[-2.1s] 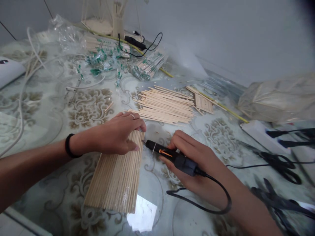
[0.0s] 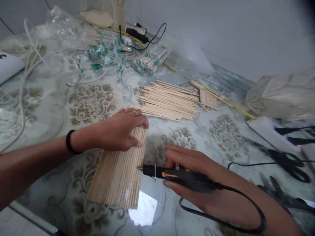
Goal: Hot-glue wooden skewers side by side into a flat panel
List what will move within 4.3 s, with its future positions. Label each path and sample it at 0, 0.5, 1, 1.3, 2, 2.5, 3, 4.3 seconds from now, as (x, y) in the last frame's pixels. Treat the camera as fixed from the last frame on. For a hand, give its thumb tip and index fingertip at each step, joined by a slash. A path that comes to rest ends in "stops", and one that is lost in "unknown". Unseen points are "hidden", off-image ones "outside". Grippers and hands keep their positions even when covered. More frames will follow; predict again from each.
black hot glue gun: (180, 177) (179, 188) (177, 201) (180, 199) (179, 200) (181, 181) (181, 173) (182, 180)
right hand: (167, 181)/(178, 182) (168, 193)/(177, 195) (166, 205)/(173, 205) (172, 206)/(175, 206) (177, 206)/(177, 205) (168, 183)/(179, 184) (167, 177)/(178, 175) (174, 183)/(184, 187)

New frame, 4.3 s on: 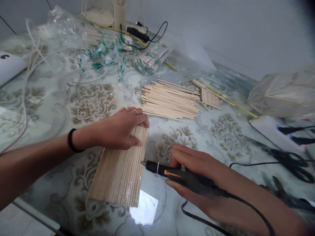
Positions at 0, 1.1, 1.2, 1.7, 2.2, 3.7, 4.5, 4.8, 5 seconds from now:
black hot glue gun: (183, 178) (180, 192) (180, 201) (179, 205) (181, 185) (181, 186) (181, 180) (180, 185) (180, 185)
right hand: (175, 181)/(185, 185) (174, 197)/(181, 199) (180, 209)/(179, 209) (173, 209)/(173, 209) (170, 188)/(178, 189) (171, 190)/(180, 191) (171, 185)/(177, 185) (169, 195)/(176, 191) (169, 197)/(176, 191)

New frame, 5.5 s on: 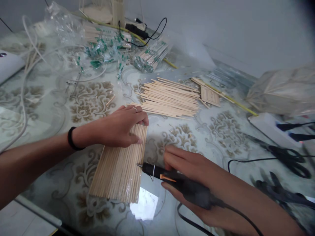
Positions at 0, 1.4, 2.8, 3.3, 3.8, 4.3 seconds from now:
black hot glue gun: (179, 182) (182, 188) (178, 199) (187, 192) (188, 219) (191, 220)
left hand: (137, 138)/(144, 128) (139, 138)/(144, 128) (138, 137)/(146, 126) (153, 141)/(153, 140) (164, 192)/(154, 189) (161, 180)/(153, 184)
right hand: (171, 194)/(176, 187) (175, 196)/(179, 195) (176, 208)/(168, 193) (186, 191)/(179, 187) (185, 210)/(173, 204) (192, 208)/(178, 205)

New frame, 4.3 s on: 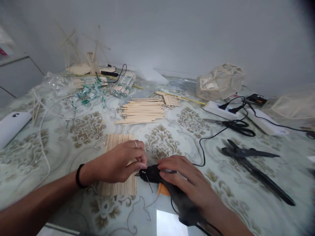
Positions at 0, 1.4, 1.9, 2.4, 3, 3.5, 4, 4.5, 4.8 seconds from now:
left hand: (145, 164)/(141, 169) (108, 107)/(108, 116) (105, 110)/(106, 109) (103, 115)/(109, 111) (104, 113)/(109, 115) (98, 114)/(98, 109) (95, 113)/(93, 109) (106, 113)/(102, 109) (106, 116)/(105, 109)
right hand: (168, 176)/(160, 177) (163, 185)/(159, 182) (163, 189)/(158, 182) (161, 190)/(158, 182) (161, 191)/(157, 181) (162, 192)/(157, 180) (160, 191)/(157, 181) (162, 192)/(156, 181) (162, 193)/(157, 181)

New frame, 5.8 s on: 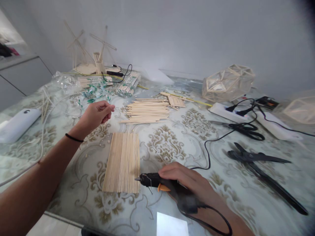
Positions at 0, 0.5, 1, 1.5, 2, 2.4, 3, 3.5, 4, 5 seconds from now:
left hand: (115, 107)/(111, 113) (116, 117)/(114, 114) (114, 115)/(114, 115) (112, 113)/(113, 112) (117, 117)/(118, 113) (114, 116)/(114, 115) (107, 126)/(108, 125) (112, 118)/(110, 120) (111, 111)/(108, 114) (116, 117)/(119, 114)

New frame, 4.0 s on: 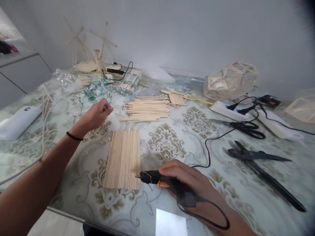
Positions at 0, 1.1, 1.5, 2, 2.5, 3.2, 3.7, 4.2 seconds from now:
black hot glue gun: (170, 182) (168, 182) (167, 182) (167, 176) (167, 176) (174, 171) (170, 180) (169, 176)
flat panel of glued wooden skewers: (124, 159) (124, 159) (124, 159) (124, 159) (124, 158) (123, 170) (115, 190) (115, 191)
left hand: (111, 109)/(108, 111) (116, 115)/(119, 112) (137, 145)/(135, 136) (140, 155)/(139, 132) (134, 149)/(141, 131) (138, 149)/(139, 140) (138, 159)/(137, 161) (137, 156)/(136, 161)

